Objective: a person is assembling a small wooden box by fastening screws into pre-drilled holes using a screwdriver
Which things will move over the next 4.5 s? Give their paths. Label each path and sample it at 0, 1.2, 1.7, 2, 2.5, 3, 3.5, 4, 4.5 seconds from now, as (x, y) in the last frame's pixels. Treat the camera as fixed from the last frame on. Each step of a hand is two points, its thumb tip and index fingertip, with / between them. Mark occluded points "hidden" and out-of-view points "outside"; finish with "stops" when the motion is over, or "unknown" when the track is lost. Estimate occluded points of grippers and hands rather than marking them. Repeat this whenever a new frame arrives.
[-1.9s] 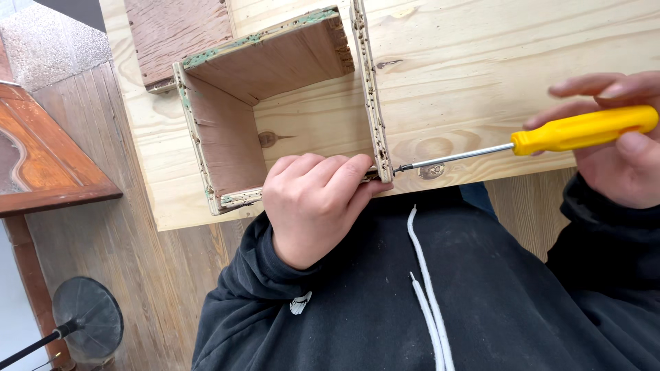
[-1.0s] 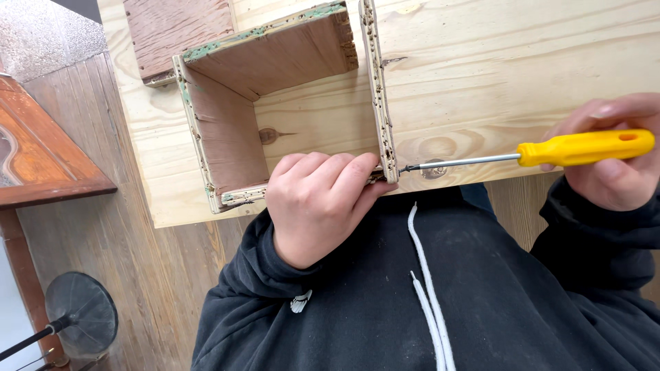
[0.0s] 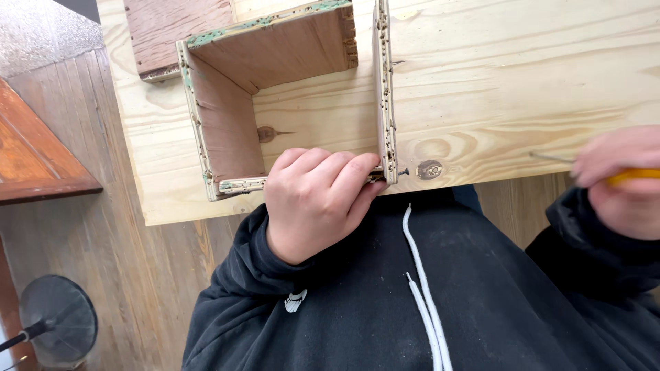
yellow-handled screwdriver: hidden (449, 187) (441, 181) (543, 148) (551, 197) (546, 194) (546, 188) (542, 186) (546, 181)
open plywood box: (287, 103) (285, 101) (284, 103) (284, 104) (302, 96) (302, 96) (299, 96) stops
left hand: (382, 172)/(371, 162) (390, 168)/(393, 140) (391, 171)/(391, 141) (390, 172)/(392, 143) (402, 172)/(400, 142) stops

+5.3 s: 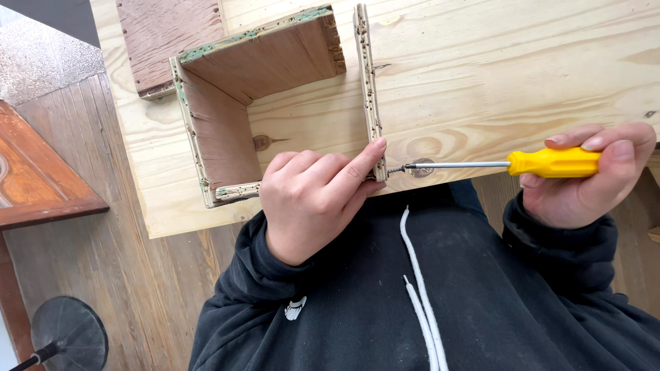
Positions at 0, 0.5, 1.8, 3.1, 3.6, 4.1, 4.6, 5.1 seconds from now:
yellow-handled screwdriver: (523, 164) (537, 167) hidden hidden hidden hidden hidden (472, 108)
left hand: (383, 171)/(379, 141) (382, 172)/(379, 142) (374, 168)/(376, 142) (371, 169)/(374, 144) (371, 170)/(374, 144) (370, 166)/(373, 144) (365, 164)/(372, 144) (371, 171)/(371, 144)
right hand: (627, 141)/(593, 144) (659, 166)/(615, 155) (404, 171)/(408, 172) (396, 185)/(404, 170) (399, 178)/(420, 175) (399, 181)/(410, 197) (393, 179)/(404, 168) (390, 183)/(406, 167)

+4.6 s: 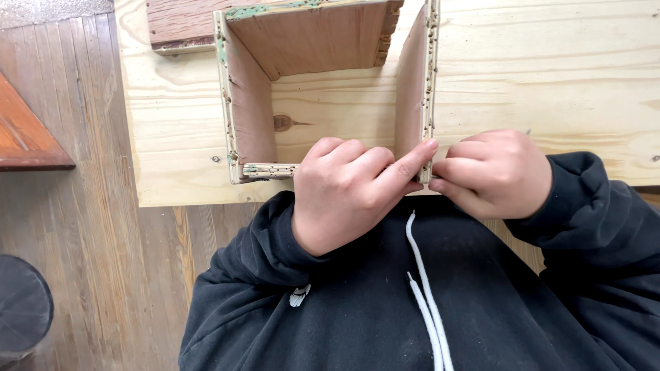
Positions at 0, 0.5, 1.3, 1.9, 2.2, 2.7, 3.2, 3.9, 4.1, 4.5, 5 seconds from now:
yellow-handled screwdriver: hidden (535, 121) (574, 142) (556, 206) (548, 204) (551, 193) (549, 188) (545, 192) (545, 183) (546, 183) (537, 183)
left hand: (420, 161)/(431, 141) (427, 169)/(431, 141) (430, 172)/(434, 142) (433, 172)/(435, 140) (430, 172)/(433, 140) (430, 171)/(431, 141) (426, 169)/(429, 140) stops
right hand: (432, 181)/(442, 172) (430, 184)/(449, 170) (591, 142)/(632, 105) (613, 200)/(636, 210) (579, 202)/(625, 209) (657, 224)/(618, 182) (628, 200)/(621, 168) (640, 206)/(613, 176) (639, 206)/(637, 154) (621, 197)/(625, 164) (635, 200)/(593, 182)

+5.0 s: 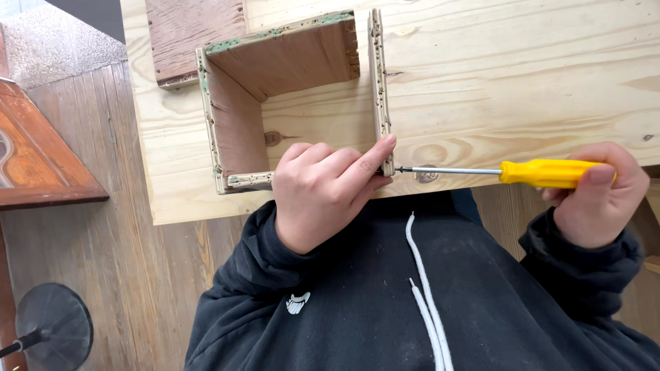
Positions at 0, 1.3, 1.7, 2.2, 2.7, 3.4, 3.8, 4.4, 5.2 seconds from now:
yellow-handled screwdriver: (518, 172) (514, 169) (514, 173) (513, 170) (511, 182) (513, 171) (537, 82) (511, 56) (520, 50)
open plywood box: (297, 105) (294, 108) (291, 107) (292, 109) (291, 108) (291, 109) (280, 121) (302, 110) (301, 108)
left hand: (391, 170)/(389, 140) (387, 171)/(386, 141) (385, 169)/(385, 140) (383, 168)/(384, 141) (380, 166)/(384, 142) (383, 172)/(383, 144) (322, 94)/(300, 14) (329, 39)/(330, 23) (143, 104)/(118, 81)
right hand: (607, 179)/(575, 167) (571, 184)/(588, 152) (563, 184)/(584, 151) (593, 172)/(584, 151) (589, 196)/(571, 171) (588, 184)/(568, 158) (619, 85)/(595, 74) (588, 43)/(562, 47) (590, 47)/(571, 52)

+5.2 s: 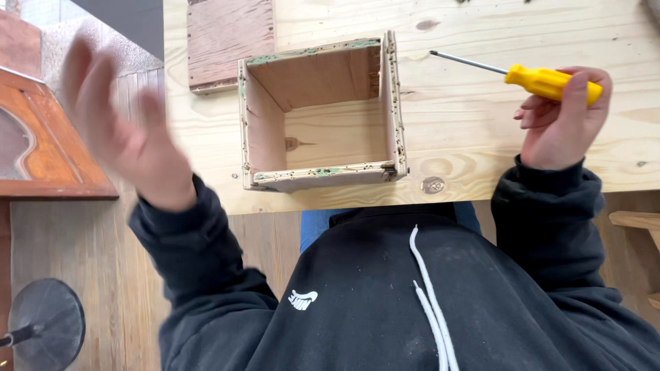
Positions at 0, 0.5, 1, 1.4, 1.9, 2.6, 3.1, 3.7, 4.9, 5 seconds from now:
yellow-handled screwdriver: (521, 76) (511, 79) (524, 75) (507, 84) (512, 90) (489, 94) (490, 95) (500, 72) (485, 68) (485, 68)
open plywood box: (321, 114) (321, 114) (321, 114) (321, 114) (321, 114) (329, 117) (329, 117) (328, 119) (329, 126) (329, 125)
left hand: (196, 94)/(180, 73) (265, 232)/(267, 249) (319, 228)/(310, 206) (298, 247)/(296, 229) (289, 80)/(283, 38) (370, 59)/(395, 26) (375, 55)/(395, 35) (371, 43)/(401, 36) (370, 48)/(403, 34) (370, 49)/(401, 33)
right hand: (582, 76)/(566, 80) (577, 83)/(560, 80) (577, 89)/(553, 81) (573, 82)/(554, 83) (582, 88)/(560, 88) (545, 97)/(528, 93) (548, 96)/(532, 93) (529, 89)/(538, 76) outside (461, 2)/(467, 11)

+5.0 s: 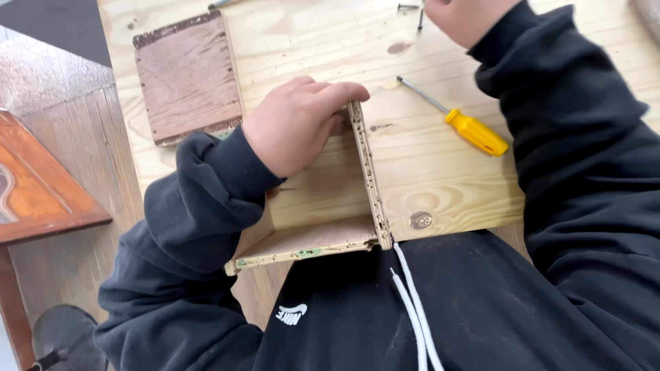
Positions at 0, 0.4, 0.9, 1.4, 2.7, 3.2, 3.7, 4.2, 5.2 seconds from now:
yellow-handled screwdriver: (458, 121) (458, 121) hidden hidden (481, 81) (473, 86) (477, 81) (469, 89) (483, 86)
dark screw: hidden (399, 81) (374, 104) (367, 105) (373, 104) (373, 104) (373, 104) (370, 104) hidden
right hand: (428, 23)/(436, 31) (405, 67)/(410, 54) (380, 103)/(387, 102) (367, 105)/(370, 107) (540, 57)/(540, 53) (530, 59)/(528, 53) (534, 56)/(534, 49) (536, 53)/(519, 58) (556, 53)/(537, 51)

